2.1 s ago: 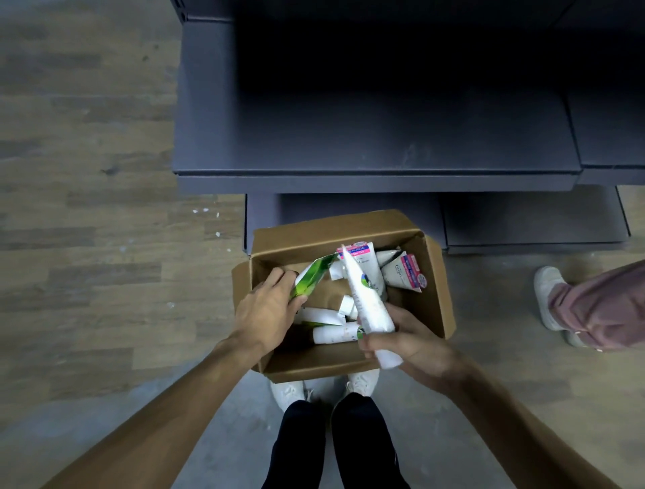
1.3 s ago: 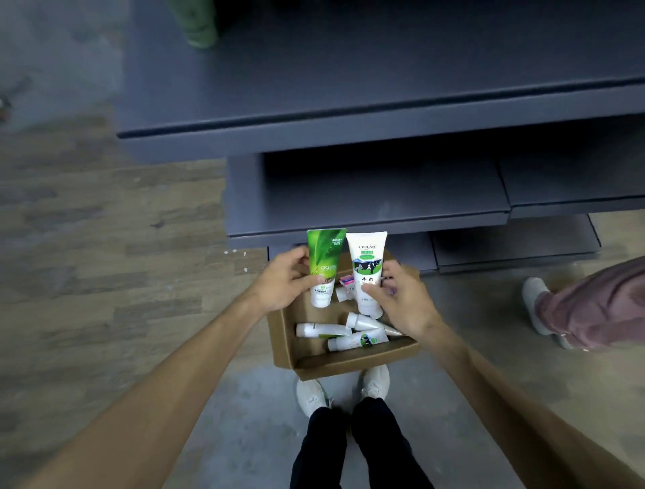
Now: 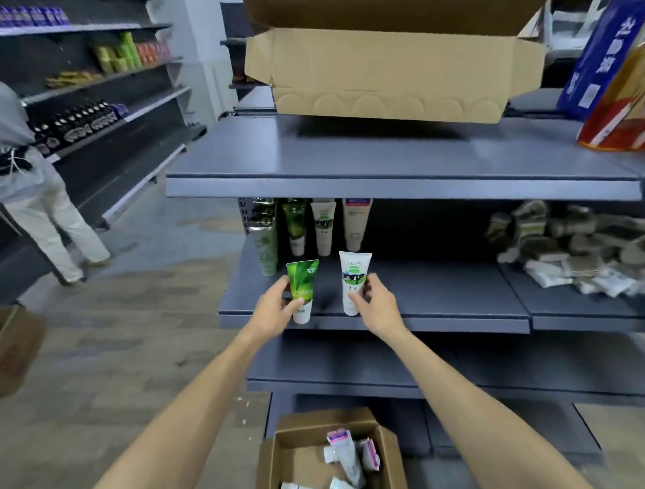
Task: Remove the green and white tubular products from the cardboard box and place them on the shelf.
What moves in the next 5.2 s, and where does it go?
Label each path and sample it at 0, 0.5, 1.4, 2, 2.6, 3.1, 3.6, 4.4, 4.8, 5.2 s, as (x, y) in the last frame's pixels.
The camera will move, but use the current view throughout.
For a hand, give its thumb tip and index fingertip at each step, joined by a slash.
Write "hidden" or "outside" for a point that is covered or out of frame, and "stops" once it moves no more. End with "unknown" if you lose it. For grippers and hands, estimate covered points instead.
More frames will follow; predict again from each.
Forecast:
green tube with white cap: (302, 288) (290, 277) (292, 273) (293, 265) (297, 258) (299, 245) (299, 240) (296, 232) stops
white tube with cow picture: (354, 280) (341, 272) (338, 270) (340, 270) (333, 259) (325, 249) (326, 242) (326, 238) stops
left hand: (303, 300)/(303, 282) (293, 288)/(294, 265) (307, 291)/(287, 280) (304, 283)/(292, 278) (307, 273)/(296, 273) (304, 259)/(293, 259) (303, 256)/(292, 254) (301, 250)/(289, 247) stops
right hand: (353, 292)/(360, 293) (340, 285)/(347, 283) (337, 284)/(342, 278) (339, 284)/(343, 278) (333, 273)/(339, 272) (324, 263)/(329, 257) (324, 254)/(329, 247) (324, 249)/(328, 243) stops

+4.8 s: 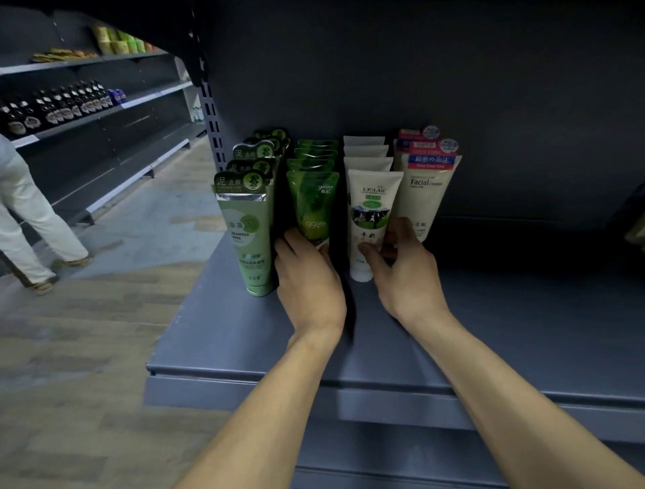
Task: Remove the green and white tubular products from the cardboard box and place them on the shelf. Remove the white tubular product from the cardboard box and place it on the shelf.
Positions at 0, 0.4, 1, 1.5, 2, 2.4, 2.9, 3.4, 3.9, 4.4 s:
left hand: (320, 246)/(299, 238) (321, 245)/(299, 236) (329, 263)/(291, 236) (358, 403)/(358, 362) outside outside outside outside outside outside
right hand: (365, 243)/(375, 235) (363, 242)/(374, 233) (362, 242)/(375, 236) (383, 284)/(409, 251) outside outside outside outside outside outside

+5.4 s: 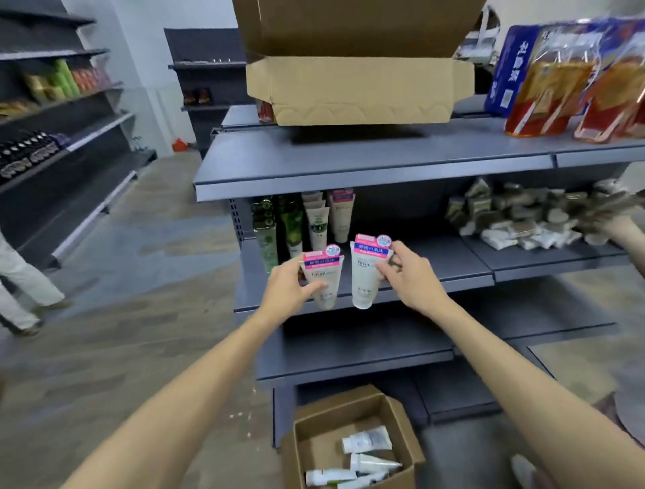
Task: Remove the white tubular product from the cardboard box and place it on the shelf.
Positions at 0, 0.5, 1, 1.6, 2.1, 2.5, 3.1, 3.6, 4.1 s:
white facial cleanser tube with pink top: (324, 276) (320, 259) (327, 264) (328, 263) (328, 260) (327, 261) (326, 260) (327, 256) (340, 243)
white facial cleanser tube with pink top: (368, 270) (380, 252) (376, 246) (375, 245) (363, 231) (351, 223) (349, 220) (349, 218) (349, 205)
left hand: (325, 285)/(322, 261) (323, 264)/(317, 249) (331, 268)/(326, 256) (348, 275)/(330, 268) (343, 269)/(330, 267) (342, 269)/(329, 268) (340, 268)/(328, 267) (342, 264)/(329, 263) (353, 253)/(339, 249)
right hand: (378, 264)/(379, 258) (386, 244)/(386, 240) (379, 241)/(376, 237) (366, 268)/(376, 258) (355, 253)/(364, 247) (344, 241)/(354, 234) (343, 238)/(350, 226) (343, 238)/(350, 225) (376, 260)/(379, 241)

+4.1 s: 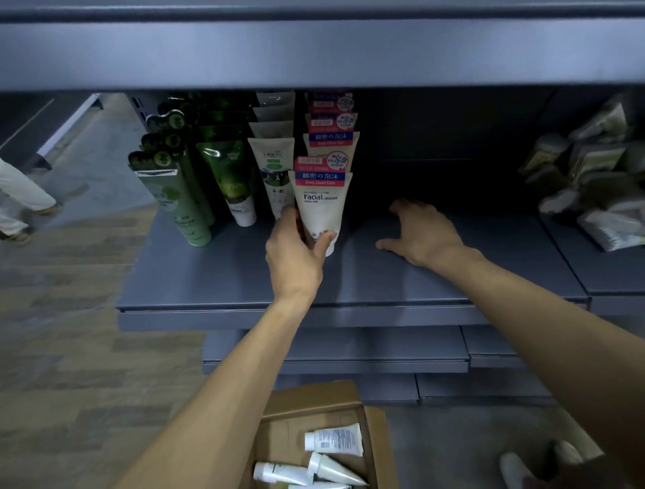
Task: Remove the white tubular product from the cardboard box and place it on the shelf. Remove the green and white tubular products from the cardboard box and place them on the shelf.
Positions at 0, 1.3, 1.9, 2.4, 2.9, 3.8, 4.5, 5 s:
white facial cleanser tube with pink top: (321, 202) (333, 187) (344, 181) stops
green tube with white cap: (282, 474) (282, 474) (282, 474) (282, 474) (282, 474) (282, 474) (298, 463) (294, 457)
white facial cleanser tube with pink top: (335, 440) (335, 440) (335, 440) (335, 440) (335, 440) (335, 440) (323, 429) (317, 430)
left hand: (332, 231)/(307, 222) (346, 215)/(323, 205) (356, 275)/(337, 249) (331, 384)/(323, 352) (286, 467)/(280, 438) (279, 482)/(285, 458) (279, 469)/(287, 448) (275, 461)/(286, 440)
right hand: (377, 244)/(390, 207) (375, 242)/(387, 215) (377, 243)/(390, 218) (378, 326)/(390, 306) (332, 443)/(346, 414) (328, 458)/(330, 437) (329, 435)/(332, 419) (321, 439)/(328, 428)

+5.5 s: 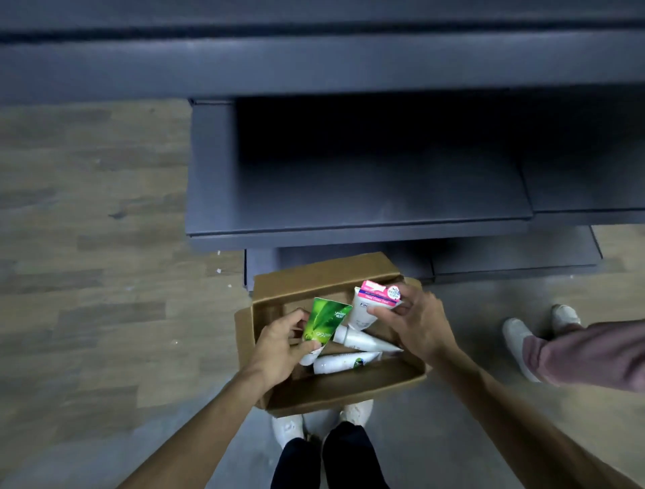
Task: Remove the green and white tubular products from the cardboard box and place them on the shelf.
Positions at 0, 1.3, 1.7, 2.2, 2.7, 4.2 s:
green tube with white cap: (322, 326) outside outside outside outside outside
white facial cleanser tube with pink top: (371, 303) outside outside outside outside outside

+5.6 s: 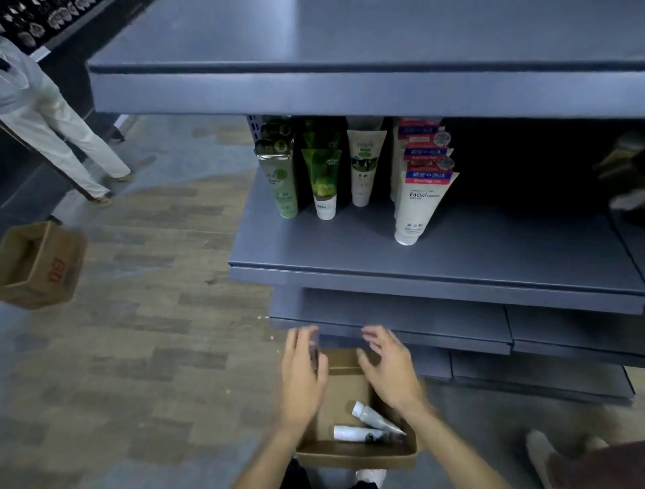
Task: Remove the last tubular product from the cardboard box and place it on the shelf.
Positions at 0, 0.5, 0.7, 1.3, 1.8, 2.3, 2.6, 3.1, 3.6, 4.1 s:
white tube with cow picture: (360, 435) (360, 435) (360, 435) (360, 432) (368, 432) (348, 425) (334, 405) (331, 360) (320, 276) (341, 235)
white facial cleanser tube with pink top: (376, 418) (376, 418) (376, 418) (361, 407) (365, 395) (388, 423) (366, 416) (372, 374) (390, 274) (423, 227)
left hand: (318, 354)/(320, 331) (321, 437)/(328, 415) (327, 437)/(332, 423) (349, 430)/(353, 416) (356, 425)/(361, 414) (335, 426)/(339, 414) (329, 421)/(330, 408) (326, 380)/(329, 363) (316, 298)/(317, 276) (341, 254)/(337, 234)
right hand: (358, 353)/(359, 334) (372, 424)/(379, 411) (376, 428)/(380, 416) (358, 412)/(361, 392) (364, 400)/(367, 378) (376, 416)/(388, 408) (365, 431)/(366, 432) (362, 410)/(372, 389) (385, 316)/(398, 286) (415, 262)/(423, 238)

